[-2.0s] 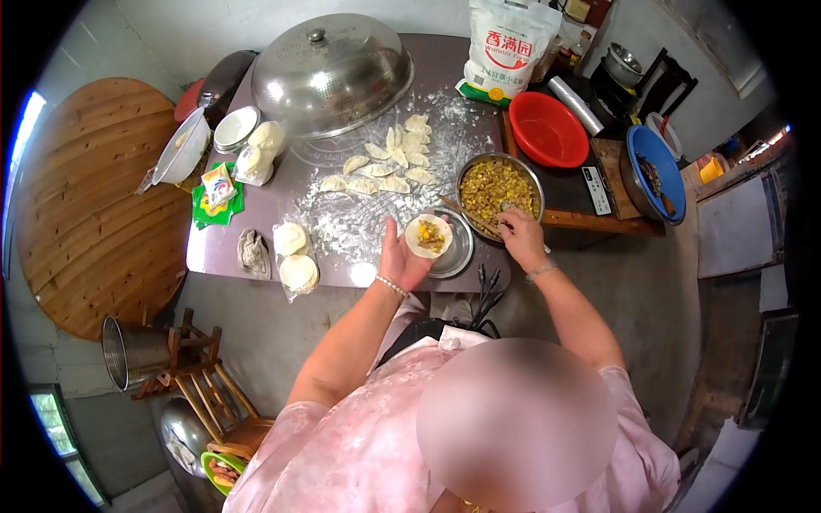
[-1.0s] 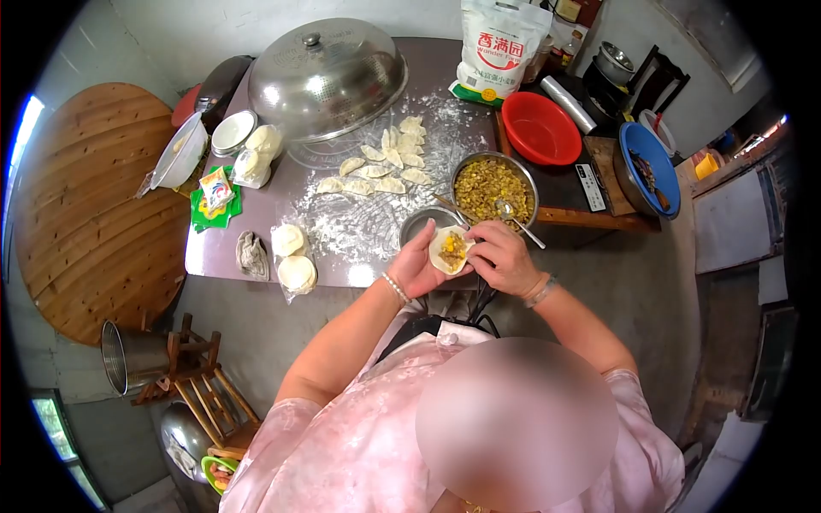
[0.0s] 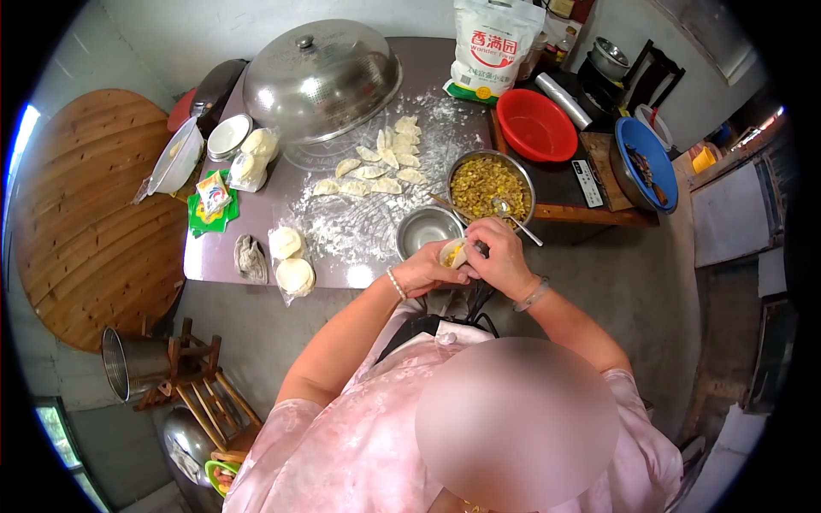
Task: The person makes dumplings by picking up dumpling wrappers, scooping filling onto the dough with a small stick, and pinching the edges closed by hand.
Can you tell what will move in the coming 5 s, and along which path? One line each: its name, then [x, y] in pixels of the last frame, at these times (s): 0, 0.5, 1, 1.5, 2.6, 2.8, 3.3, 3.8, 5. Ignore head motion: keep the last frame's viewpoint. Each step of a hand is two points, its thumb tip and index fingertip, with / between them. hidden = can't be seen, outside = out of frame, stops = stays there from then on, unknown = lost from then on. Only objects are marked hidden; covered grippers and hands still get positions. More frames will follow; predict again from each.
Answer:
left hand: [465, 279]/[475, 254] [466, 258]/[480, 256] [467, 258]/[481, 250] [470, 246]/[468, 235] [461, 235]/[460, 224] [463, 239]/[460, 230] [462, 240]/[461, 232] [466, 241]/[467, 236] [475, 250]/[470, 234]

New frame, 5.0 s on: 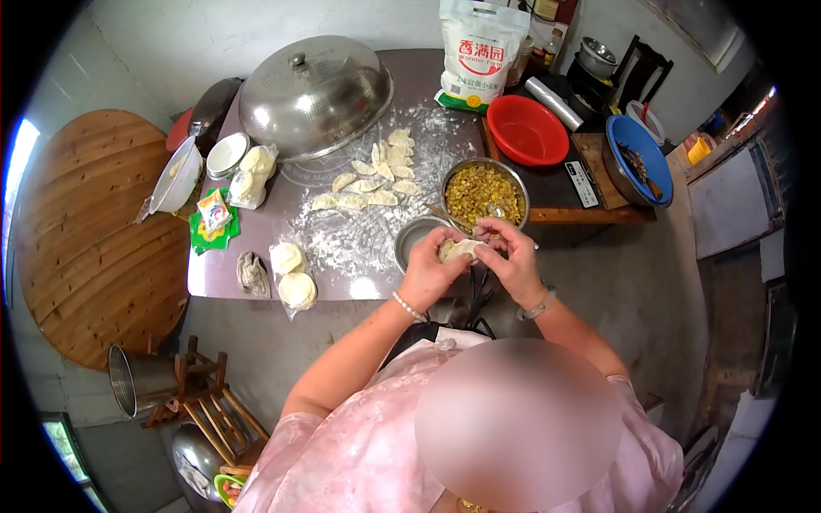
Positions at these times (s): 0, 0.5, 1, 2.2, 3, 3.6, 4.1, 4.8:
dumpling wrapper with yellow filling: [459, 250] [463, 248] [463, 249] [468, 248] [468, 252] [462, 256] [442, 254] [470, 261]
left hand: [469, 256]/[463, 241] [466, 254]/[462, 235] [463, 248]/[461, 243] [468, 253]/[463, 235] [455, 254]/[454, 249] [453, 256]/[450, 246] [435, 252]/[432, 247] [465, 264]/[463, 257]
right hand: [479, 246]/[479, 239] [484, 239]/[478, 236] [476, 247]/[475, 238] [475, 247]/[473, 241] [476, 248]/[472, 240] [465, 252]/[462, 245] [445, 249]/[445, 243] [475, 255]/[476, 246]

